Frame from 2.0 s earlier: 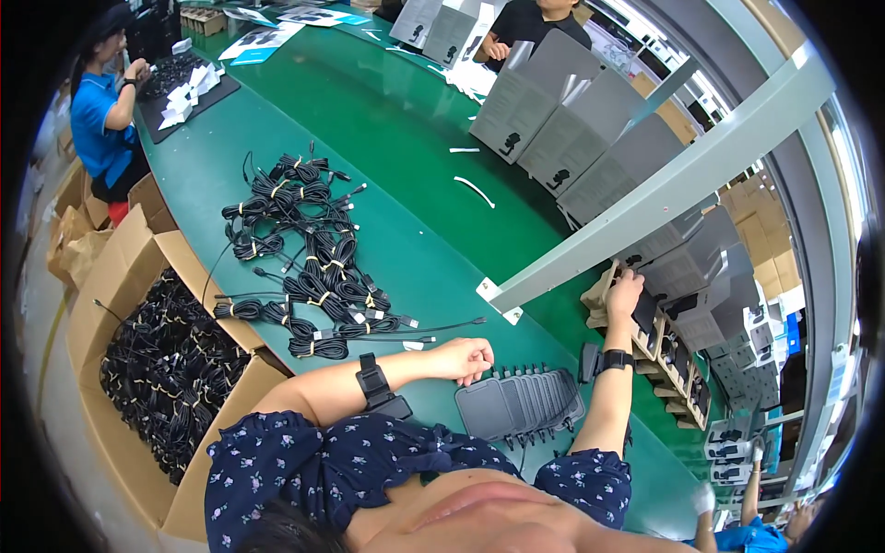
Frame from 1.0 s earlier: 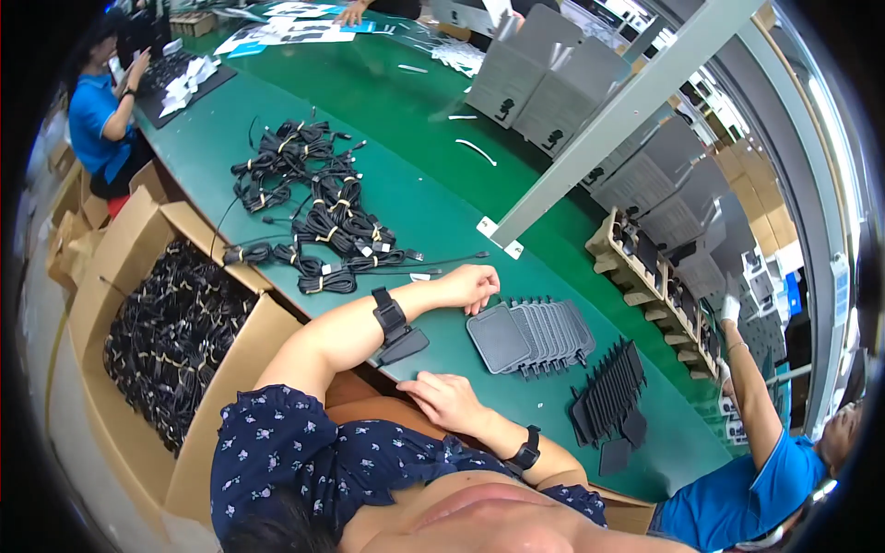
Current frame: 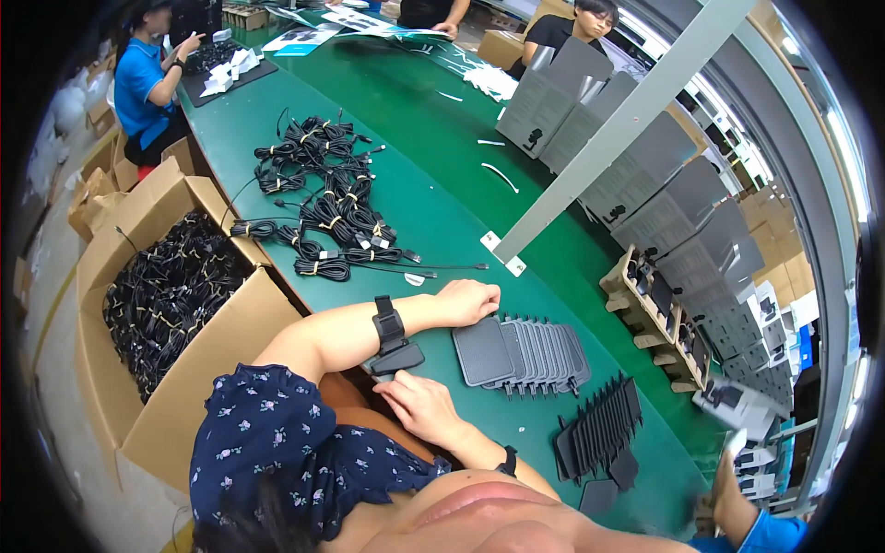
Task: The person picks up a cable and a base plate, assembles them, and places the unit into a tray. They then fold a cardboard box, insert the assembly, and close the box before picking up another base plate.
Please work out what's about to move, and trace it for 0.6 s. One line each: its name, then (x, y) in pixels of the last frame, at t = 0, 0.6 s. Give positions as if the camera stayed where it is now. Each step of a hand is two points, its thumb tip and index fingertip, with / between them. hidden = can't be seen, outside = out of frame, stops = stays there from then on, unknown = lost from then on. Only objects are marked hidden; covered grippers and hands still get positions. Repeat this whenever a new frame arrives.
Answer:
right hand: (389, 396)/(386, 390) (407, 375)/(395, 372)

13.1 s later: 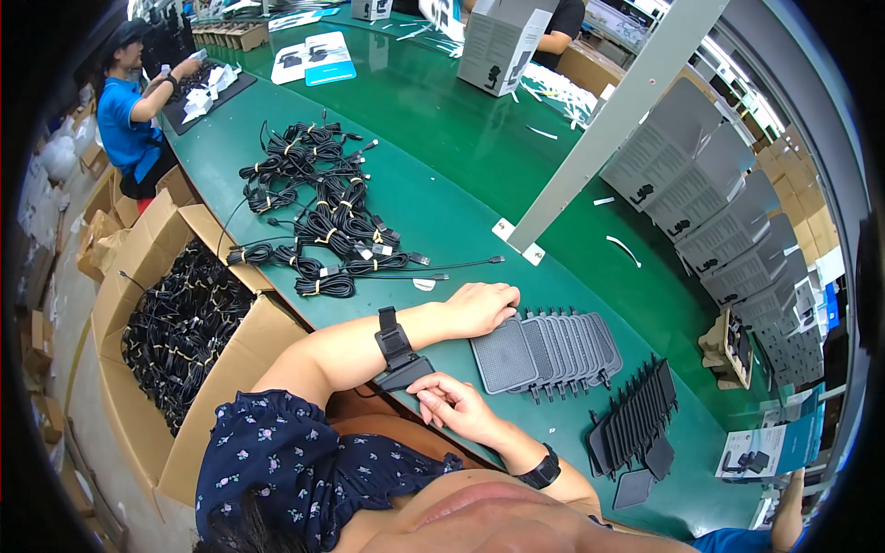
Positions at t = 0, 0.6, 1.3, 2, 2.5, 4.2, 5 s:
white printed cardboard microphone box: (312, 61) (312, 61) (312, 61) (312, 61) (324, 68) (398, 123) (557, 322)
left hand: (515, 314)/(512, 305) (514, 313)/(512, 305) (494, 242)/(502, 219) (300, 26)/(291, 21) (350, 89)/(342, 84) (173, 229)/(190, 207) (513, 214)/(531, 206)
right hand: (424, 395)/(412, 392) (424, 394)/(412, 391) (455, 368)/(449, 360) (457, 407)/(454, 388) (434, 412)/(430, 396) (468, 267)/(483, 227) (649, 327)/(681, 317)

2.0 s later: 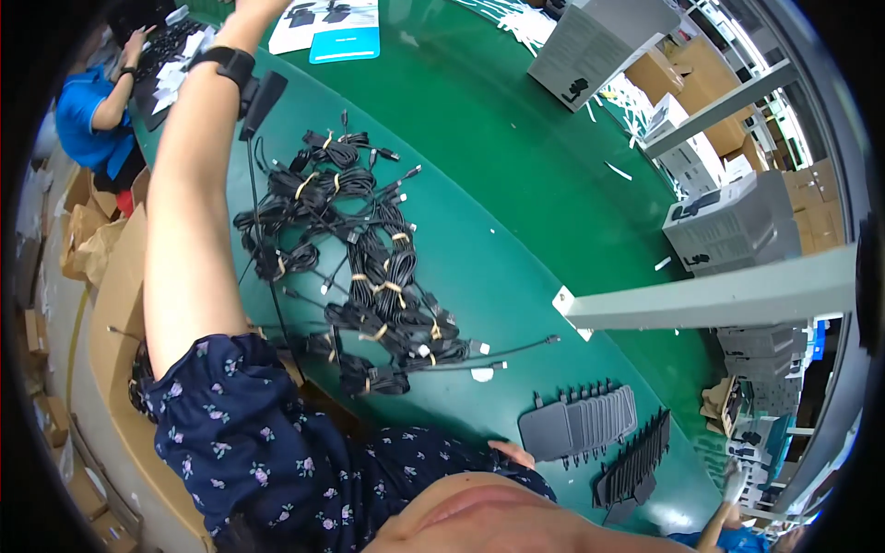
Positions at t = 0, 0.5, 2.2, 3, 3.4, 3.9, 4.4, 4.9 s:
white printed cardboard microphone box: (328, 25) (334, 33) (550, 371) (612, 459) (619, 465) (576, 495) outside outside
left hand: outside (368, 60)/(356, 52) (181, 392)/(186, 339) (619, 415)/(630, 378) (626, 430)/(627, 413) (603, 403)/(612, 381) outside/(619, 487) (614, 546)/(651, 480)
right hand: (491, 454)/(491, 440) (467, 450)/(464, 437) (566, 459)/(589, 424) (676, 481)/(700, 475) (659, 488)/(672, 483) (650, 522)/(632, 517) outside/(524, 538) outside

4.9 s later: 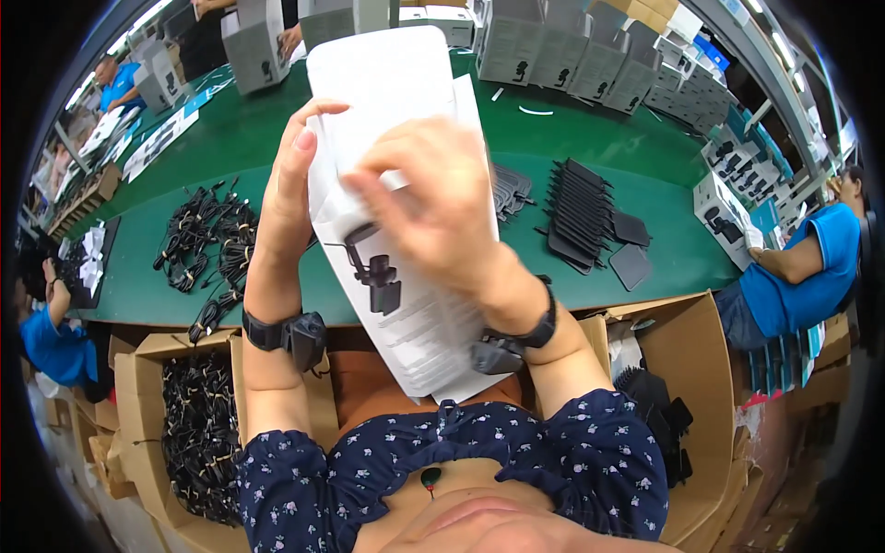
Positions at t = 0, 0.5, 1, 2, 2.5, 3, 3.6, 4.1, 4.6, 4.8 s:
white printed cardboard microphone box: (408, 242) (436, 215) (417, 256) (336, 272) (318, 281) (322, 284) (314, 290) (307, 291) (317, 289) (324, 290)
left hand: (303, 125)/(348, 106) (405, 55)/(422, 56) (362, 152)/(397, 148) (287, 235)/(283, 170) (241, 215)/(235, 170) (238, 188)/(273, 152) (272, 207)/(289, 157) (266, 249)/(279, 197) (274, 241)/(289, 203) (287, 242)/(294, 205)
right hand: (364, 170)/(385, 159) (521, 131)/(527, 90) (471, 230)/(435, 211) (367, 200)/(358, 171) (352, 207)/(337, 187) (354, 194)/(339, 179) (343, 194)/(324, 180) (368, 289)/(380, 161) (359, 262)/(365, 161) (366, 253)/(370, 160)

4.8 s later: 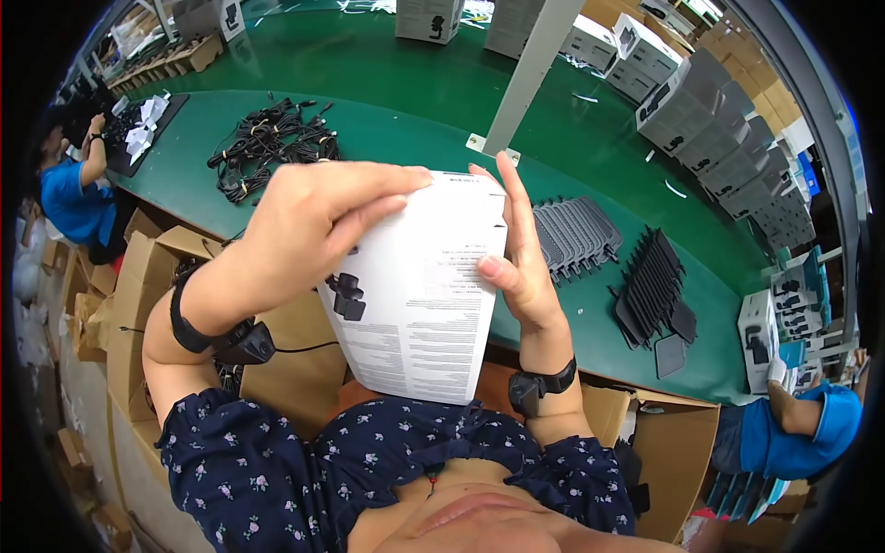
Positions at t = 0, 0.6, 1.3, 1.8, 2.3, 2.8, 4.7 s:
white printed cardboard microphone box: (413, 286) (401, 286) (373, 289) (380, 322) (414, 279) (472, 296) (510, 334)
left hand: (394, 219)/(419, 180) (383, 256)/(408, 208) (372, 281)/(388, 245) (401, 303)/(410, 273) (383, 240)/(373, 194) (431, 244)/(432, 227) (450, 282)/(487, 266)
right hand: (479, 270)/(505, 159) (459, 277)/(471, 181) (446, 285)/(448, 251) (465, 289)/(451, 268) (503, 245)/(499, 222) (541, 270)/(531, 259) (584, 319)/(588, 296)

